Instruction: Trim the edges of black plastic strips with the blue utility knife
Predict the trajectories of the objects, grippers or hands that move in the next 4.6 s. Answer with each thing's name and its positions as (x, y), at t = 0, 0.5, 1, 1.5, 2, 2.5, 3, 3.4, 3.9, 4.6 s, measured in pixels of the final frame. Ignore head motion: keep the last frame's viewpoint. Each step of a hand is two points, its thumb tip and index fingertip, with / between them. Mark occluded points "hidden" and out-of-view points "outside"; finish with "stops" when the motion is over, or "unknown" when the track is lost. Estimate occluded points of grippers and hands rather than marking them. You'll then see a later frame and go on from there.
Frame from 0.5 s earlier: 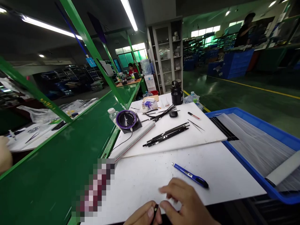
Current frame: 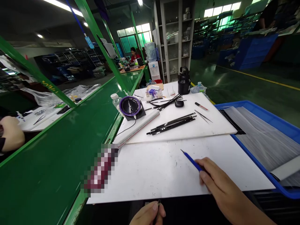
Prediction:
blue utility knife: (197, 166) (182, 204) (182, 207) (181, 207) (182, 209) (181, 209) (181, 209) (181, 208) (182, 207) (181, 206)
black plastic strip: hidden (162, 211) (164, 206) (165, 204) stops
right hand: (199, 172)/(191, 164) (190, 214)/(177, 197) (191, 219)/(181, 206) (190, 218)/(182, 205) (189, 223)/(181, 209) (189, 221)/(181, 206) (188, 224)/(179, 208) (191, 221)/(181, 204) (191, 220)/(180, 209) (191, 218)/(181, 208)

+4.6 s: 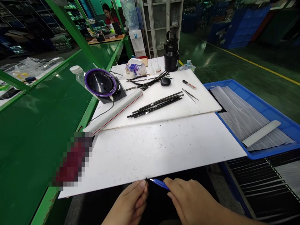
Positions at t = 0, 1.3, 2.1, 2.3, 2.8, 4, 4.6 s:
right hand: (172, 194)/(163, 187) (172, 195)/(159, 176) stops

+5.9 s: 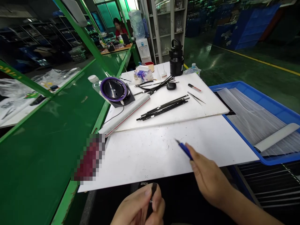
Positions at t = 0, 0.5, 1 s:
blue utility knife: (187, 152) (190, 146) (175, 154)
right hand: (194, 164)/(186, 144) (193, 157)/(189, 140) (173, 168)/(168, 169)

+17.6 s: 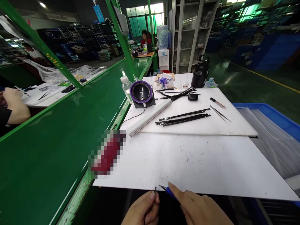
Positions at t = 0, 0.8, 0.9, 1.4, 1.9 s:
blue utility knife: (172, 194) (173, 197) (174, 197) (178, 200) (175, 199)
left hand: (154, 191)/(159, 204) (160, 187)/(155, 206) (160, 186)/(155, 206) (160, 187)/(154, 207) (159, 190)/(154, 208)
right hand: (186, 208)/(168, 188) (187, 211)/(165, 188) (187, 211)/(165, 188) (186, 215)/(165, 189) (185, 216)/(164, 189)

